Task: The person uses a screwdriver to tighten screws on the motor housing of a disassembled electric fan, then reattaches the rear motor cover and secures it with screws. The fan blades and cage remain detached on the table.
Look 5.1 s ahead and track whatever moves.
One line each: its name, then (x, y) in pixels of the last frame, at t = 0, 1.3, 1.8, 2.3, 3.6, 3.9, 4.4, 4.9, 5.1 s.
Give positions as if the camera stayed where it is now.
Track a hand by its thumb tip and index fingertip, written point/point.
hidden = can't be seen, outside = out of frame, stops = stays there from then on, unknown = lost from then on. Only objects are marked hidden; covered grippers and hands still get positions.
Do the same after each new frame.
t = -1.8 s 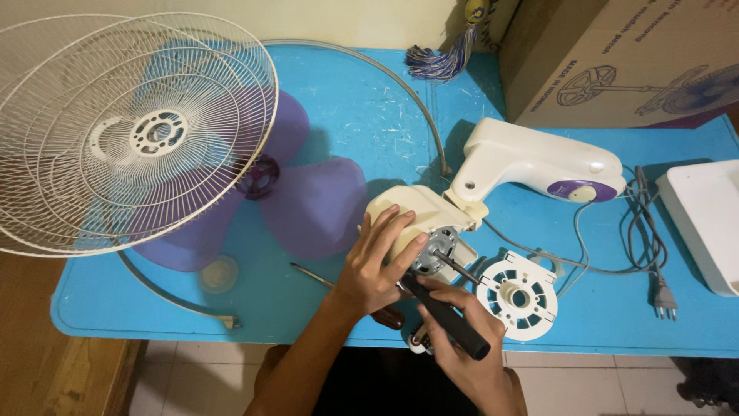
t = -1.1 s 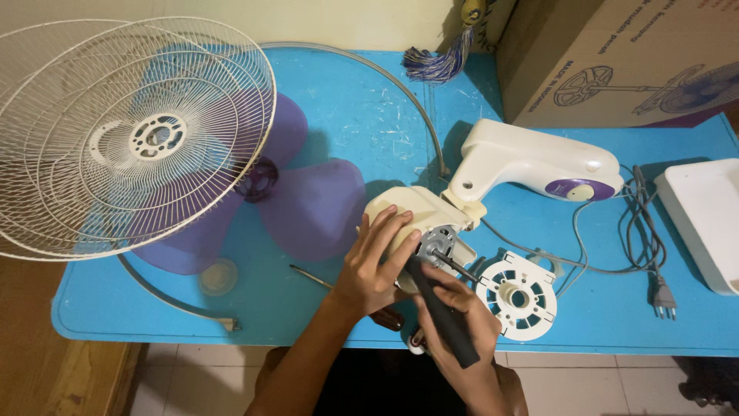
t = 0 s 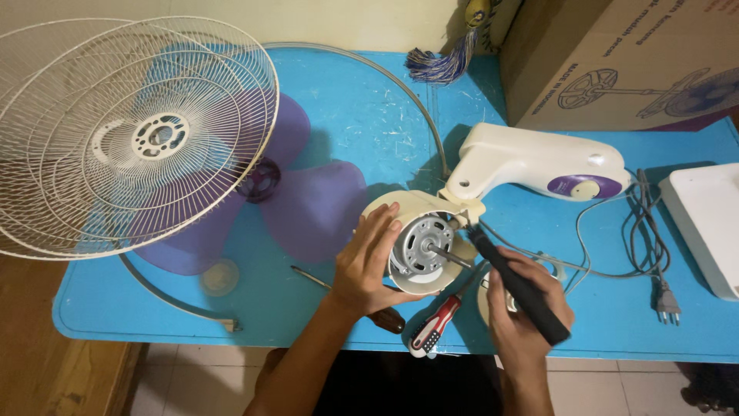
black cleaning brush: (520, 287) (515, 266) (496, 247) (517, 257) (453, 254) (499, 267) (463, 253) (473, 260) (464, 256)
cream fan body with motor housing and purple dial panel: (471, 177) (460, 170) (460, 172) stops
left hand: (430, 289)/(395, 223) (431, 286)/(386, 219) (432, 287)/(386, 221) (429, 286)/(384, 223) (428, 284)/(380, 219) (428, 284)/(377, 216) (428, 286)/(379, 220) stops
right hand: (492, 270)/(515, 264) (492, 242)/(509, 241) (473, 237)/(486, 225) (482, 239)/(498, 231) (441, 252)/(445, 225) (482, 239)/(498, 237) (444, 242)/(452, 223) (447, 246)/(461, 231) (444, 250)/(455, 230)

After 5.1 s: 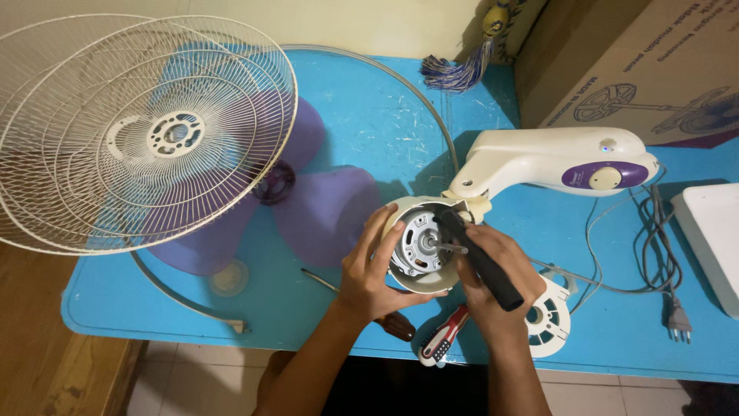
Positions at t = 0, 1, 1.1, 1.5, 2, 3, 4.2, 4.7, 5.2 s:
black cleaning brush: (480, 260) (540, 266) (531, 262) (496, 255) (493, 254) (477, 315) (452, 310) (531, 319) (491, 264)
cream fan body with motor housing and purple dial panel: (475, 178) (478, 180) (481, 184) (482, 188) (484, 190) (483, 191) (485, 190) (484, 187) (485, 183)
left hand: (442, 290)/(401, 224) (440, 291)/(408, 228) (440, 295)/(415, 235) (448, 298)/(429, 247) (448, 296)/(429, 247) (446, 296)/(429, 247) (432, 277)/(411, 226) (443, 294)/(411, 236) (444, 293)/(403, 224)
right hand: (460, 253)/(473, 233) (505, 256)/(519, 248) (498, 258)/(507, 246) (480, 263)/(481, 248) (480, 265)/(482, 248) (462, 313)/(464, 297) (427, 286)/(448, 285) (504, 288)/(543, 294) (470, 262)/(479, 239)

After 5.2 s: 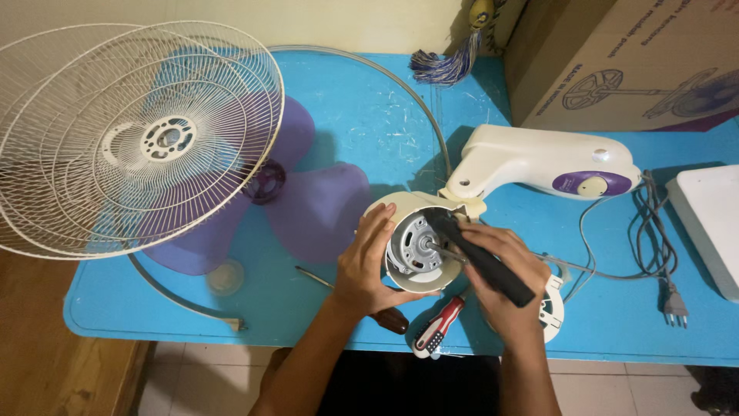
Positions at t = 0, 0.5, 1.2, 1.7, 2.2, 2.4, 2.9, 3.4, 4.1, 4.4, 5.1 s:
black cleaning brush: (480, 259) (481, 251) (472, 223) (468, 225) (472, 212) (461, 211) (459, 224) (475, 230) (552, 255) (526, 237) (472, 229)
cream fan body with motor housing and purple dial panel: (472, 178) (472, 174) (468, 167) (465, 165) (464, 165) (466, 162) (462, 163) (462, 166) (463, 167) (467, 172) (464, 175)
left hand: (436, 290)/(391, 222) (436, 289)/(387, 218) (434, 283)/(387, 193) (432, 280)/(387, 188) (431, 279)/(387, 184) (430, 279)/(386, 184) (427, 280)/(387, 184) (431, 285)/(391, 187) (434, 288)/(396, 193) (437, 288)/(400, 203) (443, 284)/(401, 211)
right hand: (460, 257)/(468, 234) (454, 241)/(469, 229) (441, 218)/(452, 203) (439, 218)/(453, 203) (446, 204)/(457, 196) (444, 209)/(447, 198) (447, 221)/(447, 206) (449, 218)/(462, 209) (510, 234)/(529, 232) (494, 236)/(508, 221) (475, 245)/(475, 226)

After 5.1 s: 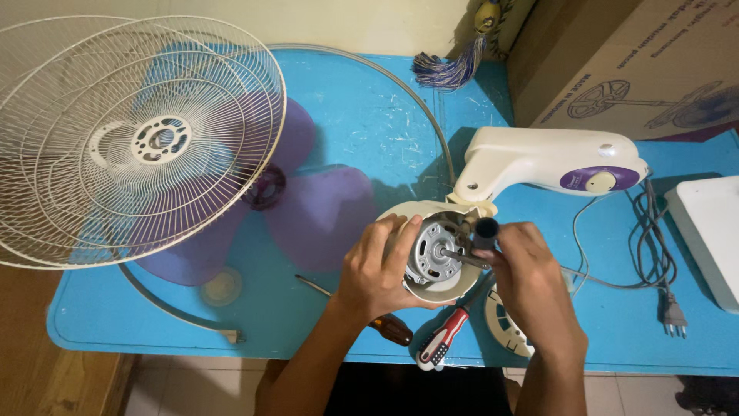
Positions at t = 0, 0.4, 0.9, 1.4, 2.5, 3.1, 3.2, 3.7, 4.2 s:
black cleaning brush: (485, 237) (509, 241) (473, 305) (486, 298) (480, 282) (475, 304) (467, 307) (441, 280) (427, 273)
left hand: (455, 292)/(414, 217) (456, 295)/(413, 215) (455, 290)/(413, 215) (458, 291)/(419, 218) (460, 296)/(428, 222) (451, 286)/(420, 220) (448, 284)/(408, 212) (421, 256)/(398, 208) (415, 249)/(392, 204)
right hand: (488, 253)/(489, 233) (499, 257)/(508, 247) (484, 296)/(478, 271) (488, 302)/(480, 272) (477, 293)/(492, 287) (447, 308)/(460, 295) (437, 307)/(455, 288) (415, 268)/(440, 258) (405, 263)/(426, 247)

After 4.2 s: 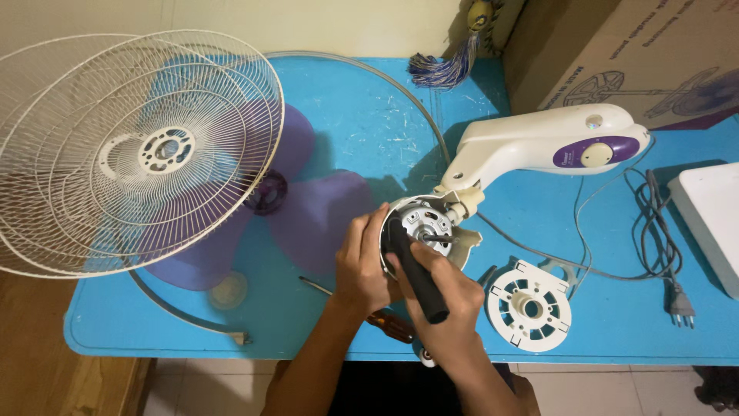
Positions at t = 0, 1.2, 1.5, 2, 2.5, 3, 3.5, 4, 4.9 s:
black cleaning brush: (416, 269) (509, 251) (499, 251) (614, 285) (573, 295) (595, 290) (591, 281) stops
cream fan body with motor housing and purple dial panel: (466, 170) (463, 170) (464, 171) (465, 169) (477, 171) (483, 175) (488, 176) (485, 176) (482, 177)
left hand: (405, 247)/(381, 203) (442, 286)/(382, 207) (444, 285)/(385, 209) (441, 281)/(382, 209) (442, 283)/(398, 218) (445, 286)/(413, 228) (447, 285)/(419, 234) (447, 287)/(423, 234) (452, 290)/(415, 252)
right hand: (395, 261)/(414, 244) (483, 235)/(500, 224) (470, 244)/(483, 234) (586, 265)/(586, 269) (549, 286)/(564, 275) (581, 298)/(585, 272) (602, 313)/(586, 270) (503, 326)/(568, 286) (491, 330)/(538, 292)

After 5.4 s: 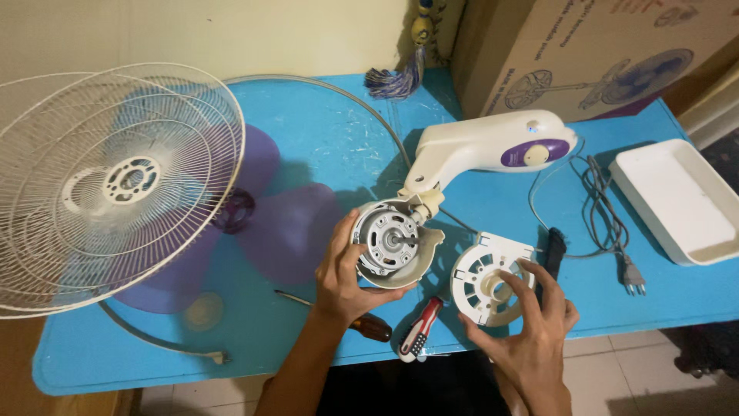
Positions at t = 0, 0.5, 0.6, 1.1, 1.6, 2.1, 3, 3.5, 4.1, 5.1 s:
cream fan body with motor housing and purple dial panel: (426, 172) (412, 171) (409, 171) (396, 167) (393, 165) (395, 166) (398, 170) (398, 170) (398, 170) (404, 160)
round white slotted motor cover: (493, 283) (458, 275) (455, 274) (446, 272) (444, 273) (448, 274) (436, 267) (409, 264) (376, 248) (376, 228)
left hand: (414, 282)/(362, 241) (405, 281)/(351, 239) (405, 284)/(352, 240) (399, 275)/(336, 229) (398, 274)/(332, 225) (399, 276)/(333, 226) (352, 270)/(327, 260) (375, 300)/(350, 265) (325, 257)/(319, 228) (375, 292)/(329, 217)
right hand: (462, 323)/(503, 275) (435, 313)/(475, 263) (432, 312)/(474, 261) (426, 311)/(466, 262) (424, 312)/(462, 262) (426, 312)/(466, 262) (414, 307)/(457, 253) (387, 303)/(430, 250) (391, 301)/(419, 252) (386, 289)/(429, 220)

